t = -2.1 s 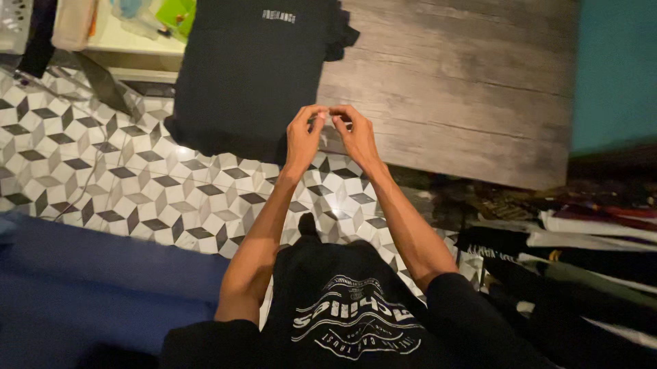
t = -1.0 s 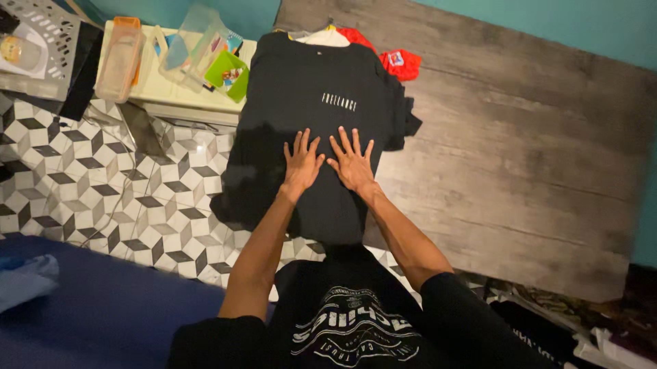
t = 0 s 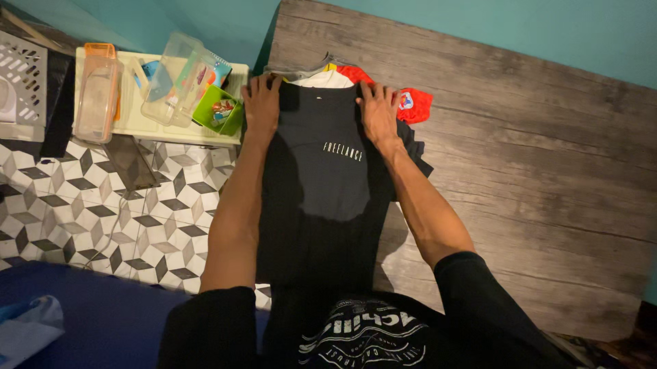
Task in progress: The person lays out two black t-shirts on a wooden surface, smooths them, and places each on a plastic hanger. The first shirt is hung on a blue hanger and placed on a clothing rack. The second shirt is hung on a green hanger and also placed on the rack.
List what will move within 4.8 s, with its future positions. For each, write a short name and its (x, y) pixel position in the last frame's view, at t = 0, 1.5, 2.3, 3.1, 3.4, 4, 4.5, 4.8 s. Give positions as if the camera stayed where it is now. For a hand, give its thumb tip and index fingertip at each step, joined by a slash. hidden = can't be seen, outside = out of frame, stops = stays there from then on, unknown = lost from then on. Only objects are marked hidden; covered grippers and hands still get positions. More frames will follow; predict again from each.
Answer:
black FREELANCE t-shirt: (323, 184) (320, 208) (360, 267) (492, 348) (555, 356) (554, 317) (523, 242) (502, 221)
left hand: (275, 94)/(279, 73) (263, 163)/(252, 156) (309, 314)/(311, 277) outside outside (559, 343)/(575, 332) (545, 194)/(538, 184) (517, 153)/(512, 147)
right hand: (358, 100)/(362, 80) (400, 161)/(404, 158) (506, 314)/(514, 313) outside outside outside outside outside

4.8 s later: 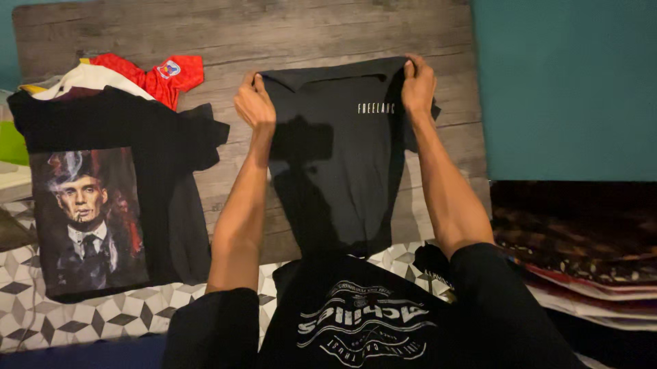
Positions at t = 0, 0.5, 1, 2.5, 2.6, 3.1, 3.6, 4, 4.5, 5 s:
black FREELANCE t-shirt: (337, 152) (335, 151) (342, 154) (342, 154) (342, 154) (342, 154) (340, 150) (341, 148) (337, 148) (350, 135)
left hand: (258, 74)/(256, 70) (264, 77)/(263, 65) (260, 114)/(252, 109) (317, 79)/(309, 55) (316, 73)/(306, 49) (303, 74)/(303, 52) (256, 92)/(243, 82) (251, 73)/(247, 72) (222, 84)/(207, 85) (301, 107)/(290, 84)
right hand: (409, 61)/(408, 53) (395, 74)/(400, 55) (397, 105)/(406, 89) (365, 70)/(364, 47) (365, 66)/(365, 42) (366, 66)/(366, 43) (313, 116)/(310, 95) (309, 122)/(307, 99) (307, 122)/(305, 100) (364, 95)/(369, 77)

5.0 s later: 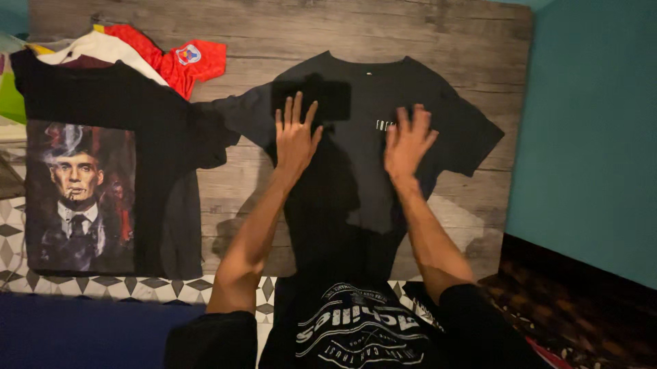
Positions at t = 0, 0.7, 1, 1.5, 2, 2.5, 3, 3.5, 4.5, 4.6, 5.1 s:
black FREELANCE t-shirt: (351, 166) (351, 166) (351, 166) (351, 166) (351, 166) (351, 166) (351, 166) (351, 166) (369, 177) (368, 179) (370, 172)
left hand: (320, 128)/(314, 102) (328, 104)/(325, 79) (291, 104)/(282, 83) (297, 103)/(282, 80) (333, 153)/(330, 130) (352, 196)/(349, 172) (338, 197)/(334, 176) (355, 291)/(358, 273) (386, 332)/(384, 329) (379, 338)/(378, 334) (375, 313)/(373, 306)
right hand: (391, 128)/(400, 110) (452, 107)/(468, 88) (438, 107)/(451, 88) (426, 118)/(435, 98) (404, 156)/(411, 134) (369, 196)/(376, 174) (402, 212)/(412, 192) (376, 286)/(382, 264) (409, 306)/(410, 303) (411, 306)/(413, 303) (370, 323)/(387, 306)

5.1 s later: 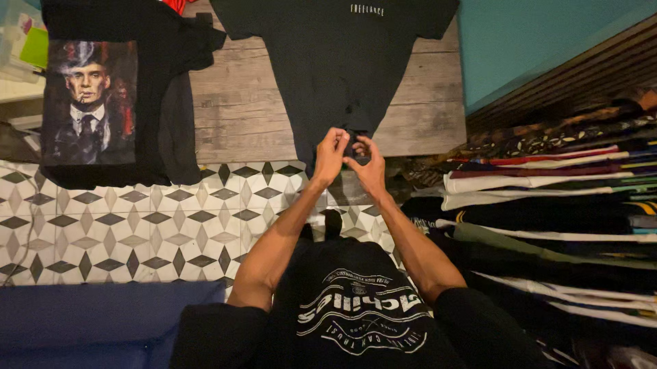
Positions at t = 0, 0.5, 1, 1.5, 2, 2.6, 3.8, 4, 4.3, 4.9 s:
black FREELANCE t-shirt: (337, 64) (337, 62) (338, 66) (339, 64) (341, 69) (339, 82) (339, 82) (338, 76) (341, 76) (342, 67)
left hand: (346, 135)/(345, 136) (355, 145)/(339, 132) (335, 120)/(334, 117) (298, 146)/(300, 129) (265, 140)/(263, 133) (292, 193)/(281, 177) (308, 138)/(298, 122) (316, 118)/(307, 98) (305, 103)/(299, 88) (271, 22)/(261, 7)
right hand: (346, 157)/(359, 139) (380, 135)/(380, 125) (387, 145)/(383, 127) (431, 146)/(437, 134) (441, 153)/(444, 136) (417, 180)/(422, 165) (411, 100)/(419, 101) (409, 84)/(418, 87) (425, 71)/(430, 73) (392, 25)/(400, 11)

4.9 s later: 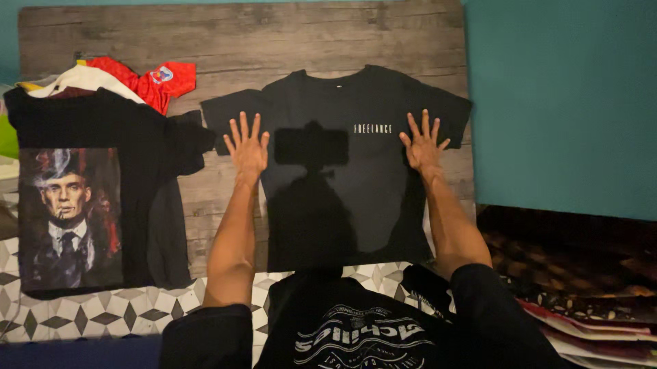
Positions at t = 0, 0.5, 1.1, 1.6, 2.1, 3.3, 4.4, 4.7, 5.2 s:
left hand: (266, 133)/(256, 115) (306, 144)/(297, 121) (326, 156)/(318, 133) (326, 158)/(318, 136) (414, 220)/(410, 217) outside outside outside outside
right hand: (400, 133)/(409, 114) (367, 150)/(376, 128) (362, 158)/(366, 137) (412, 182)/(422, 165) (434, 232)/(433, 224) outside outside outside outside

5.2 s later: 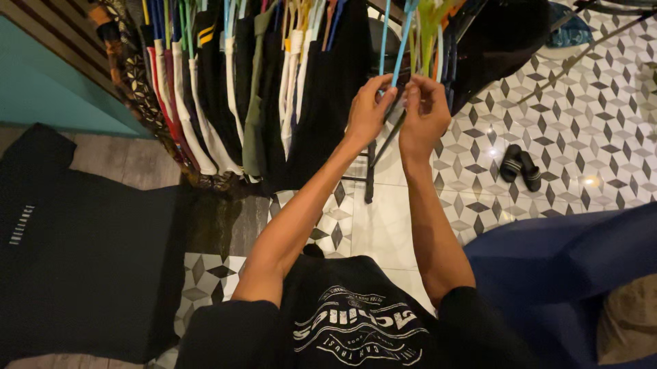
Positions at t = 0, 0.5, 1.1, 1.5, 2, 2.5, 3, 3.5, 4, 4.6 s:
blue plastic hanger: (402, 46) (405, 41) (376, 82) (274, 116) (103, 272) (42, 331) outside outside outside outside
left hand: (395, 91)/(391, 78) (387, 104)/(385, 89) (328, 141)/(330, 132) (219, 183)/(219, 168) (85, 303)/(38, 294) outside outside outside outside outside
right hand: (413, 86)/(415, 78) (397, 42)/(411, 28) (359, 71)/(376, 45) (237, 137)/(245, 96) (88, 286)/(75, 277) (22, 327)/(12, 317) outside outside outside outside

